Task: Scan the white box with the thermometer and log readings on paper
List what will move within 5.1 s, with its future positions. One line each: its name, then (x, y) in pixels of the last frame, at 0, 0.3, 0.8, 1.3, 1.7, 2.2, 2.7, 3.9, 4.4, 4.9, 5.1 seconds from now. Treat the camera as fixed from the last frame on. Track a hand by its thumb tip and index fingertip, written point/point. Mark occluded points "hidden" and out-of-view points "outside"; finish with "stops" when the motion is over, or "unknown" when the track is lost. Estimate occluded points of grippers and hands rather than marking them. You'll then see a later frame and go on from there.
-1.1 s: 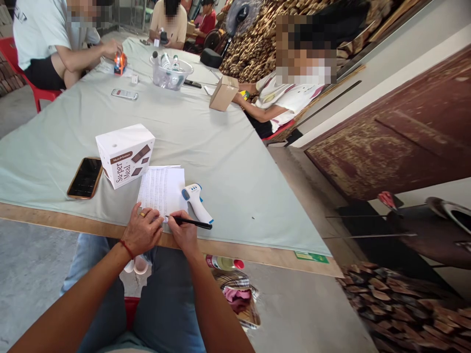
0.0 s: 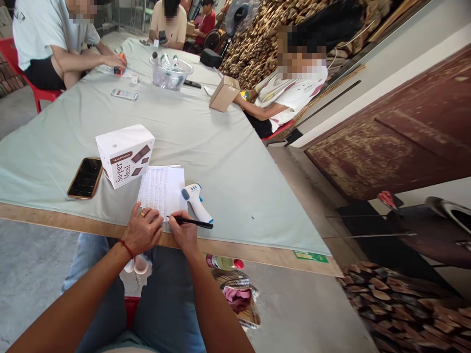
white Super Meal box: (126, 155) (126, 155) (126, 155) (126, 155) (126, 155) (126, 155) (119, 147) (147, 171) stops
white and blue infrared thermometer: (197, 203) (197, 203) (197, 203) (197, 203) (197, 203) (197, 203) (197, 203) (189, 190) (174, 183) (168, 178) (167, 178)
black pen: (190, 222) (190, 222) (190, 221) (190, 221) (198, 229) (183, 184) (183, 198) (189, 212) stops
left hand: (161, 227)/(164, 221) (161, 226)/(164, 222) (161, 227)/(164, 221) (161, 227)/(164, 222) (159, 226)/(163, 219) (140, 214)/(144, 212) (119, 172)/(103, 159) (133, 182)/(131, 176) stops
right hand: (171, 217)/(171, 219) (171, 217)/(171, 219) (172, 218)/(172, 220) (173, 217)/(172, 219) (180, 211)/(175, 208) (167, 200)/(168, 186) (156, 207)/(165, 198) (188, 198)/(193, 192) (166, 187)/(160, 201) (156, 184)/(153, 193) (156, 184)/(153, 193)

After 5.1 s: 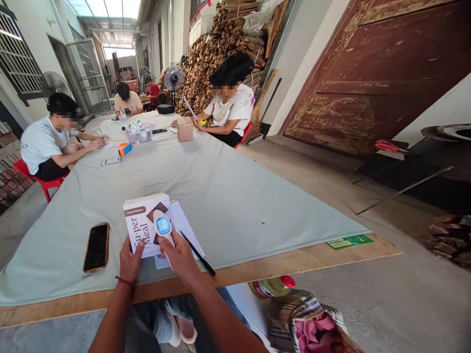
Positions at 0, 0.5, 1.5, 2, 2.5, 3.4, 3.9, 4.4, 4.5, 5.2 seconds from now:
white Super Meal box: (147, 225) (147, 225) (147, 225) (148, 223) (152, 224) (124, 205) stops
white and blue infrared thermometer: (163, 229) (164, 230) (165, 232) (170, 236) (192, 236) (205, 225) (204, 227) (212, 237) stops
black pen: (197, 252) (197, 252) (197, 252) (197, 252) (197, 252) (197, 252) (197, 252) (188, 236) (192, 237) (196, 257)
left hand: (143, 240)/(140, 233) (144, 240)/(141, 233) (144, 240)/(141, 234) (145, 239)/(141, 235) (147, 241)/(141, 233) (129, 224)/(115, 219) (171, 258)/(172, 257) (173, 262)/(174, 264) (174, 262)/(175, 264) (176, 264)/(181, 264)
right hand: (159, 236)/(161, 244) (158, 236)/(159, 241) (158, 238)/(158, 240) (163, 242)/(163, 249) (186, 245)/(184, 241) (207, 236)/(208, 225) (207, 236)/(207, 227) (194, 247)/(184, 238) (199, 247)/(186, 238) (187, 254)/(182, 251)

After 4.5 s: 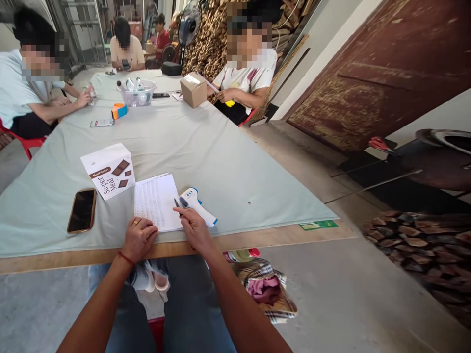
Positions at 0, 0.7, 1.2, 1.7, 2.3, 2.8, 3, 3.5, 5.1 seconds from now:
black pen: (179, 207) (181, 225) (189, 233) (184, 232) (185, 232) (185, 233) (186, 233) (186, 233) (178, 225)
right hand: (182, 217)/(172, 208) (171, 223)/(166, 219) (173, 228)/(173, 229) (171, 229)/(173, 234) (172, 229)/(173, 234) (173, 229)/(174, 234) (173, 229)/(174, 234) (173, 229)/(174, 234) (186, 215)/(175, 205)

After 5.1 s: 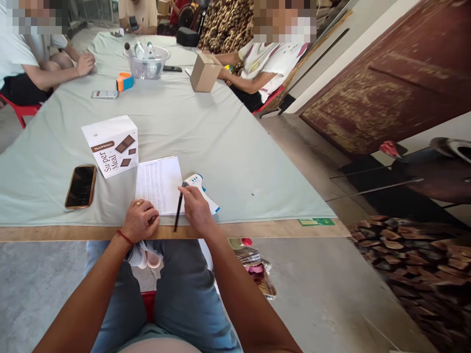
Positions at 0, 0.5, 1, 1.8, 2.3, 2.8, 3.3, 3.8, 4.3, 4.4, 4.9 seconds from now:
white Super Meal box: (111, 146) (109, 147) (107, 144) (134, 173) (137, 173) (136, 173) (135, 173) (135, 171) (133, 172) (127, 168) (108, 141)
white and blue infrared thermometer: (202, 192) (202, 192) (202, 192) (193, 188) (155, 206) (151, 206) (150, 204) (151, 204) (163, 204) (178, 202) (209, 200)
black pen: (179, 208) (175, 198) (173, 195) (177, 199) stops
left hand: (157, 215)/(157, 217) (118, 181)/(101, 173) (112, 166)/(95, 157) (124, 185)/(121, 174) (125, 185)/(122, 174) (125, 186)/(123, 176) (124, 185)/(121, 174) (126, 185)/(120, 172) (125, 186)/(118, 176) (121, 185)/(111, 176) (115, 162)/(91, 153)
right hand: (187, 199)/(176, 188) (174, 208)/(170, 196) (164, 208)/(167, 196) (194, 196)/(199, 189) (148, 216)/(150, 225) (144, 214)/(144, 220) (143, 212)/(145, 219) (143, 212)/(144, 217) (157, 212)/(156, 220) (169, 210)/(167, 217) (198, 205)/(194, 211)

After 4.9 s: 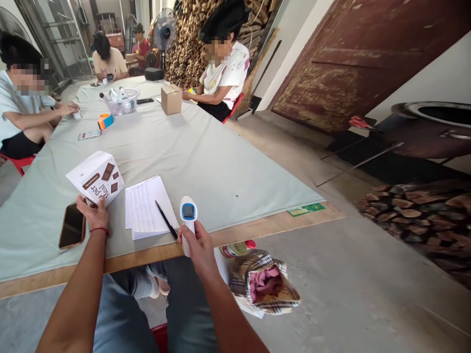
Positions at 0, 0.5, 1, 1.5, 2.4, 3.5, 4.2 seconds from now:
white and blue infrared thermometer: (188, 218) (176, 218) (176, 199) (184, 205) stops
black pen: (166, 220) (166, 220) (166, 220) (162, 213) (176, 228) stops
left hand: (106, 197)/(83, 193) (148, 230)/(144, 212) (152, 240)/(146, 214) (152, 240)/(148, 216) (150, 233)/(158, 234) stops
right hand: (181, 224)/(182, 230) (172, 226)/(172, 232) (180, 209)/(184, 198) (167, 217)/(164, 212) (163, 229)/(163, 226) (164, 232)/(164, 234) (165, 231)/(166, 233)

